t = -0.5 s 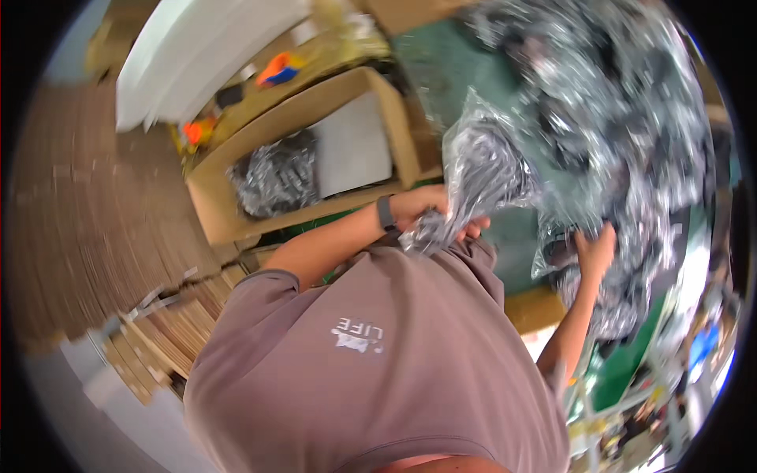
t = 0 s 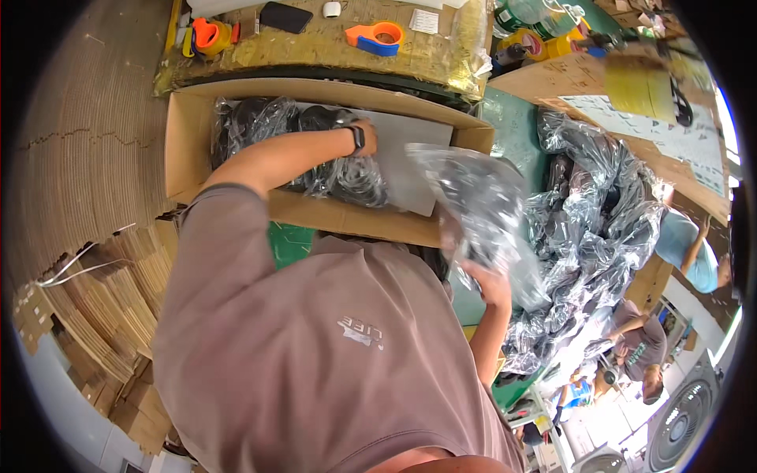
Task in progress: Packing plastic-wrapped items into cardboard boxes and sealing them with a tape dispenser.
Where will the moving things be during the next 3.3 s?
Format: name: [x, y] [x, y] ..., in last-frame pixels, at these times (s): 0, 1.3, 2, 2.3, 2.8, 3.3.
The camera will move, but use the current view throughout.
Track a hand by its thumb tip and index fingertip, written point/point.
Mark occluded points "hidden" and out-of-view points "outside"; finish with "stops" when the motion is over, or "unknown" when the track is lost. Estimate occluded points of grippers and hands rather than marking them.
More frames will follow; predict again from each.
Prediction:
black item in clear plastic bag: [336, 154] [323, 142] stops
black item in clear plastic bag: [479, 213] [386, 152] stops
black item in clear plastic bag: hidden [559, 233] [439, 185] [413, 168] [406, 157] [406, 157]
long cardboard box: [325, 156] [325, 156] [325, 156] [325, 156] [285, 151] [315, 156]
left hand: [361, 152]/[363, 147] [424, 231]/[430, 204] [387, 197]/[394, 186] [341, 211]/[347, 187] [359, 156]/[351, 124] [232, 107]/[210, 90]
right hand: [463, 272]/[467, 249] [571, 256]/[580, 239] [452, 159]/[444, 156] [412, 159]/[423, 130] [448, 147]/[480, 123] [404, 149]/[444, 149]

